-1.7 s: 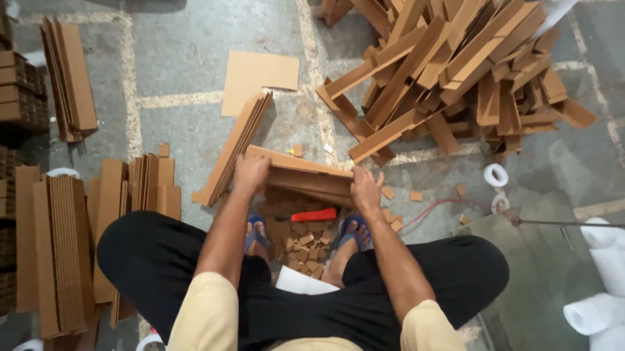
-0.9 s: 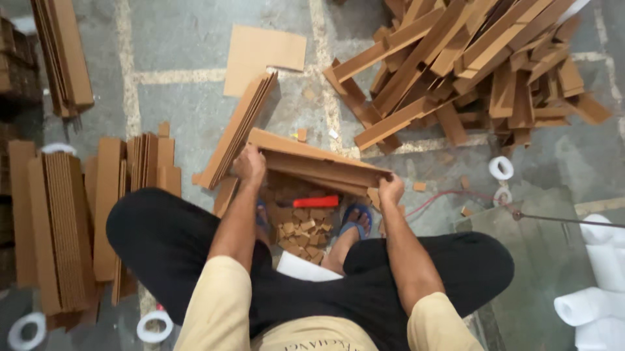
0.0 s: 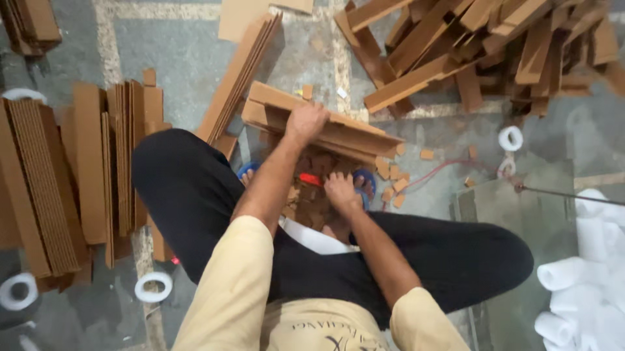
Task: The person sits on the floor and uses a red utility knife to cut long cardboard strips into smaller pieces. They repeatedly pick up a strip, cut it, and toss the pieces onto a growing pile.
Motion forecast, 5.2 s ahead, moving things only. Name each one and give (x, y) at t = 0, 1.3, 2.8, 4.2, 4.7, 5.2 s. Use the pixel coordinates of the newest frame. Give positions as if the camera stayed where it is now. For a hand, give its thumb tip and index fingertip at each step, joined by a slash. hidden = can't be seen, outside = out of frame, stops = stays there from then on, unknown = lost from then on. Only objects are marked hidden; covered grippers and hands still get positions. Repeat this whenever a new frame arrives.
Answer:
red utility knife: (314, 180) (354, 150) (339, 130) (338, 127) (318, 164) (339, 198)
folded cardboard strip: (330, 129) (336, 133) (335, 130) (330, 127) (336, 117) (352, 146)
left hand: (320, 117)/(319, 119) (324, 123)/(324, 122) (326, 128)/(326, 126) (329, 120)/(329, 118) (331, 110)/(335, 100) (338, 159)/(342, 152)
right hand: (329, 187)/(329, 182) (351, 161)/(358, 147) (336, 142)/(344, 143) (336, 127)/(339, 128) (328, 166)/(332, 159) (356, 138)/(355, 134)

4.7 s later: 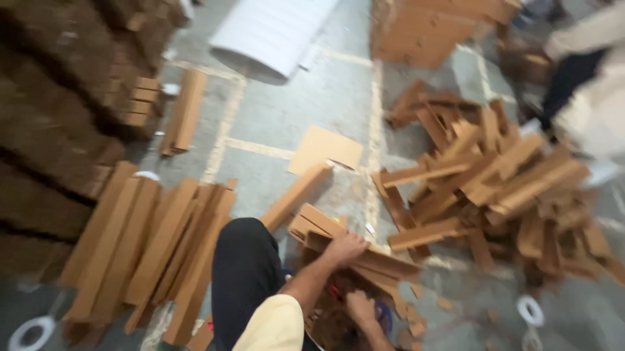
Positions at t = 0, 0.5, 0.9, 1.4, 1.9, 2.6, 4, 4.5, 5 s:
red utility knife: (337, 292) (347, 331) stops
folded cardboard strip: (361, 257) (371, 285) (426, 276) (439, 294) (422, 291) (439, 234) hidden hidden hidden
folded cardboard strip: hidden hidden hidden hidden hidden hidden (368, 293) (356, 282) (355, 280)
notched cardboard template strip: hidden hidden (348, 301) (348, 301) (348, 301) (348, 301) (361, 327) (366, 309) (358, 294)
left hand: (359, 250)/(363, 244) (356, 293)/(361, 288) (407, 307)/(412, 290) (436, 302)/(435, 306) (433, 282)/(431, 289) (380, 236)/(377, 233) (347, 271)/(348, 269) (328, 263)/(331, 264) (306, 252)/(304, 242)
right hand: (345, 298)/(349, 294) (375, 279)/(375, 276) (428, 290)/(424, 284) (448, 316)/(445, 310) (439, 297)/(427, 299) (416, 277)/(415, 272) (384, 328)/(380, 321) (400, 319)/(399, 309) (405, 317)/(408, 314)

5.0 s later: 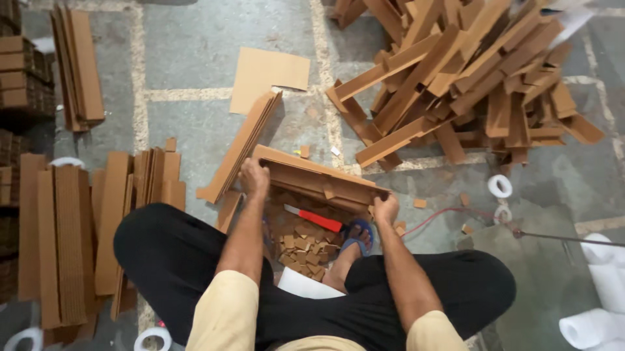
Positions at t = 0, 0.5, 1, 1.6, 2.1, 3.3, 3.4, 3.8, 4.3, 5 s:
red utility knife: (318, 219) (318, 219) (306, 200) (316, 229) (344, 184) (326, 172) (328, 172) (343, 187) (338, 185) (339, 178)
left hand: (263, 168)/(257, 158) (262, 167)/(258, 157) (271, 145)/(268, 130) (314, 168)/(315, 167) (315, 163)/(315, 163) (316, 163)/(317, 161) (315, 163)/(316, 161) (320, 167)/(323, 162) (322, 166)/(323, 165) (326, 167)/(329, 165)
right hand: (375, 190)/(378, 187) (377, 189)/(395, 180) (310, 215)/(307, 208) (324, 237)/(321, 227) (345, 198)/(349, 183) (326, 176)/(333, 176) (326, 178)/(334, 179) (339, 193)/(347, 192) (334, 192)/(343, 192) (338, 185)/(341, 187)

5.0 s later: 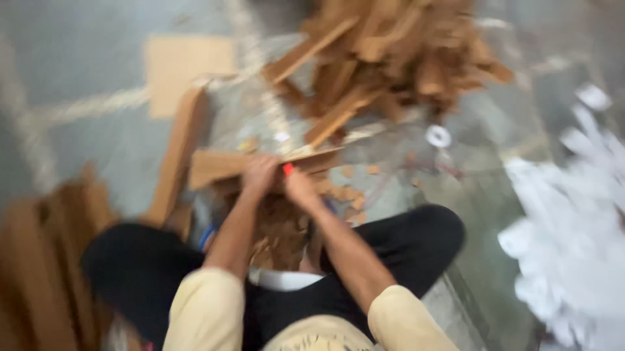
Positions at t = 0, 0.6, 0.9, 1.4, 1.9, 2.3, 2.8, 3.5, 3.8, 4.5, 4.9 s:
red utility knife: (288, 171) (295, 211) stops
folded cardboard strip: (278, 168) (286, 166) (282, 176) (324, 131) (353, 145) (352, 152) (335, 149) (421, 10) outside stops
folded cardboard strip: hidden hidden hidden hidden hidden hidden hidden hidden (177, 158) (220, 122) (277, 171)
left hand: (272, 164)/(274, 161) (276, 172)/(282, 154) (275, 186)/(279, 177) (325, 185)/(320, 165) (347, 169)/(350, 167) (341, 167)/(336, 163) (311, 167)/(311, 162) (231, 147)/(227, 145) (182, 195)/(156, 193) (202, 153)/(186, 151) (248, 170)/(246, 166)
right hand: (289, 178)/(293, 179) (295, 177)/(292, 169) (283, 166)/(284, 165) (344, 157)/(339, 151) (364, 170)/(361, 166) (354, 170)/(350, 165) (332, 180)/(331, 178) (416, 81)/(425, 76) (328, 141)/(331, 133) (314, 186)/(308, 179) (313, 184)/(310, 181)

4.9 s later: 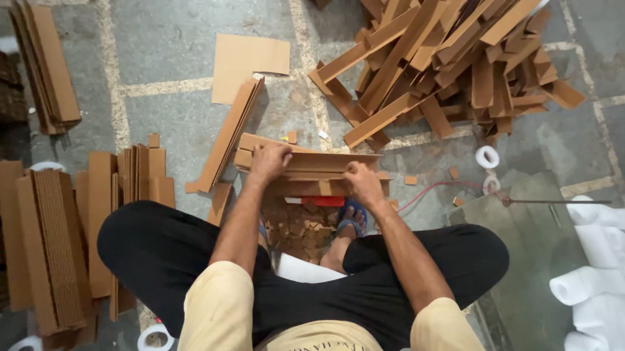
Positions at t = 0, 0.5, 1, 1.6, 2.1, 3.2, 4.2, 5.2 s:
red utility knife: (321, 201) (321, 201) (321, 201) (321, 201) (321, 201) (338, 203) (330, 181) (325, 169)
folded cardboard strip: (316, 163) (310, 167) (318, 168) (323, 172) (328, 169) (317, 175) (325, 167) (324, 170)
notched cardboard template strip: (320, 186) (311, 174) (316, 173) (323, 178) hidden hidden hidden hidden
left hand: (290, 156)/(290, 153) (261, 163)/(257, 152) (257, 157)/(257, 153) (270, 159)/(270, 152) (305, 161)/(307, 160) (305, 164)/(306, 162) (315, 161)/(314, 160) (317, 160)/(318, 159)
right hand: (347, 183)/(345, 179) (363, 171)/(369, 150) (379, 167)/(380, 165) (379, 178)/(380, 175) (361, 183)/(364, 175) (343, 213)/(344, 202) (327, 190)/(336, 183) (325, 174)/(331, 172)

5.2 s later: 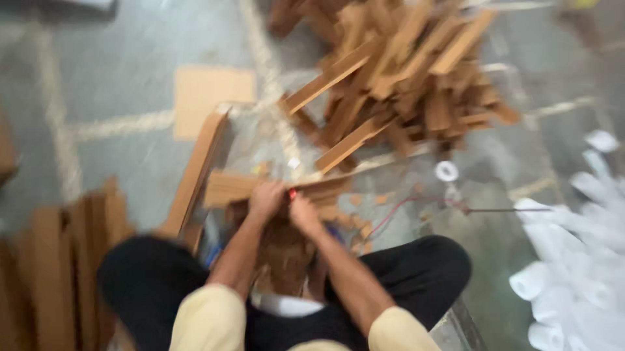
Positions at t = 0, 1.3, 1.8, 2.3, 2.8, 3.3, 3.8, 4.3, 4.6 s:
red utility knife: (292, 195) (307, 203) (301, 205) (298, 193) (306, 243) (312, 258) stops
folded cardboard strip: (291, 197) (289, 193) (288, 195) (291, 196) (291, 197) (290, 204) (303, 154) (383, 165) (367, 169)
left hand: (282, 189)/(283, 187) (283, 188)/(284, 186) (284, 189)/(285, 186) (288, 189)/(287, 186) (288, 193)/(289, 191) (274, 214)/(284, 195) (276, 214)/(281, 202) (353, 187)/(356, 178) (355, 182)/(361, 171)
right hand: (292, 200)/(298, 197) (301, 212)/(310, 208) (301, 214)/(308, 212) (302, 201)/(307, 199) (307, 248)/(315, 238) (299, 207)/(299, 196) (328, 163)/(323, 153) (364, 177)/(361, 172) (367, 184)/(359, 181)

